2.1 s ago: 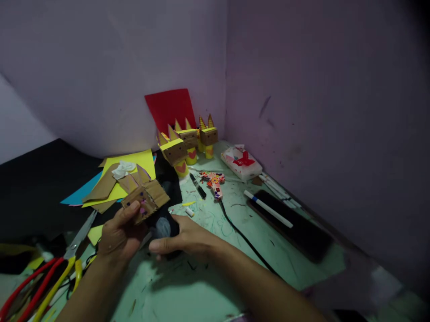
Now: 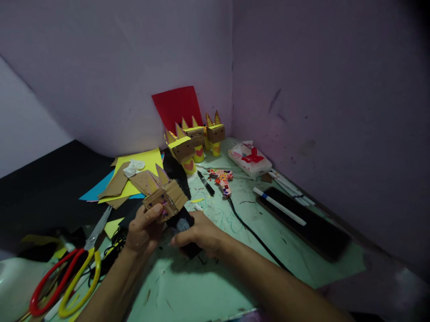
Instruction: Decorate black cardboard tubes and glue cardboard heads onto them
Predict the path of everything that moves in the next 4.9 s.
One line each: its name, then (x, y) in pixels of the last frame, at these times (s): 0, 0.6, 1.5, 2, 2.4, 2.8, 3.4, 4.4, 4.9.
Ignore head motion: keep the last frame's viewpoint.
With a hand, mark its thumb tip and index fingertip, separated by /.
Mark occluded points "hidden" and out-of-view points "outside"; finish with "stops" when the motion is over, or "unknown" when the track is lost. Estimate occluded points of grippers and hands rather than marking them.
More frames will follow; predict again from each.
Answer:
cardboard animal head on black tube with heart: (176, 217) (172, 214) (159, 206) (161, 207) (171, 191) (163, 196) (185, 200) (193, 196) (178, 207)
left hand: (163, 204)/(166, 194) (158, 200)/(165, 189) (138, 198)/(149, 189) (144, 195)/(156, 190) (142, 200)/(162, 192) (166, 219)/(175, 204) (194, 220)/(180, 206) (179, 211)/(171, 201) (177, 217)/(173, 191)
right hand: (170, 244)/(177, 234) (170, 240)/(172, 229) (181, 205)/(182, 200) (176, 221)/(175, 212) (180, 213)/(175, 207) (175, 216)/(169, 219) (194, 191)/(189, 176) (198, 184)/(206, 174) (190, 207)/(188, 185)

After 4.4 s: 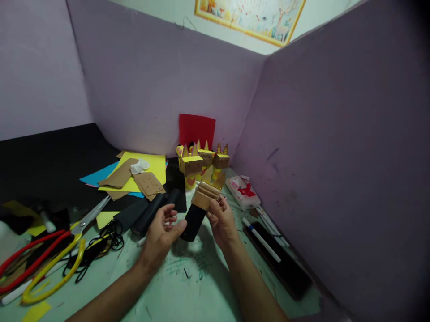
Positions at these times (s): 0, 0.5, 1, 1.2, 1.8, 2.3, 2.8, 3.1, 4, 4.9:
cardboard animal head on black tube with heart: (200, 207) (190, 213) (171, 208) (169, 209) (178, 216) (177, 216) (178, 216) (179, 216) (159, 215) (162, 218)
left hand: (186, 218)/(176, 207) (187, 221)/(185, 198) (154, 193)/(168, 188) (158, 198)/(172, 192) (164, 200)/(173, 198) (172, 205)/(175, 199) (173, 206)/(176, 201) (176, 206)/(178, 201) (154, 196)/(170, 197) (156, 199)/(169, 202)
right hand: (210, 199)/(213, 192) (207, 215)/(202, 197) (197, 209)/(190, 208) (180, 229)/(170, 229) (168, 245)/(173, 236) (169, 238)/(172, 231) (171, 243)/(172, 235) (176, 244)/(174, 235) (194, 209)/(195, 211) (198, 208)/(197, 211)

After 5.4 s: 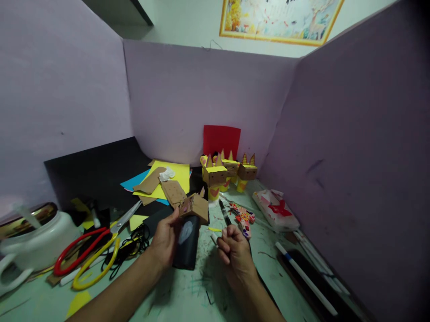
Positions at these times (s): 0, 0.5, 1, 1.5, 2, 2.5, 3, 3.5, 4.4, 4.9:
cardboard animal head on black tube with heart: (189, 228) (194, 218) (197, 221) (198, 226) (199, 226) (181, 213) (172, 217) (176, 222) (176, 223) (192, 221)
left hand: (182, 209)/(192, 208) (181, 206)/(187, 203) (185, 208)/(190, 204) (189, 213)/(194, 212) (189, 213)/(193, 211) (171, 200)/(185, 201) (172, 204)/(191, 206) (175, 206)/(194, 208) (175, 207)/(195, 209) (178, 206)/(186, 202)

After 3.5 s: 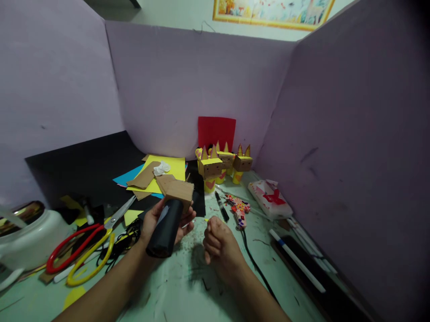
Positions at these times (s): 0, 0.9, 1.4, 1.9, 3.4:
cardboard animal head on black tube with heart: (171, 215) (170, 216) (187, 213) (192, 215) (179, 195)
left hand: (169, 199)/(189, 201) (169, 201)/(189, 201) (172, 199)/(180, 195) (179, 201)/(185, 197) (165, 190)/(171, 187)
right hand: (208, 219)/(211, 232) (208, 221)/(211, 232) (196, 239)/(198, 222) (195, 233)/(195, 239) (203, 228)/(197, 225)

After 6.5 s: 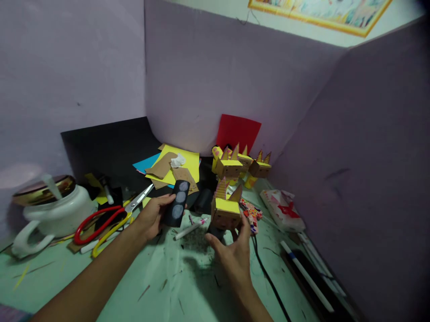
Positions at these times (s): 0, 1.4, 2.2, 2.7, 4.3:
cardboard animal head on black tube with heart: (224, 217) (240, 219) (232, 222) (228, 223) (231, 221)
black tube with three circles: (177, 204) (195, 238) (193, 231) (191, 231) (191, 216)
left hand: (178, 198)/(182, 197) (198, 233)/(206, 222) (194, 235)/(198, 216) (193, 233)/(198, 217) (184, 211)/(189, 203)
right hand: (210, 230)/(238, 211) (256, 220)/(240, 206) (248, 229)/(233, 205) (240, 233)/(230, 207) (240, 232)/(235, 204)

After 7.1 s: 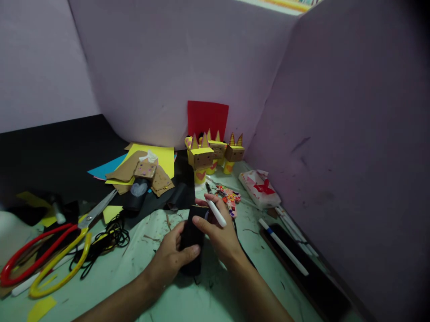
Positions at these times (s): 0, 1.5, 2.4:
white marker with pink tip: (216, 212) (234, 233) (231, 235)
right hand: (194, 218)/(205, 198) (214, 218)/(210, 223) (212, 219)/(207, 225)

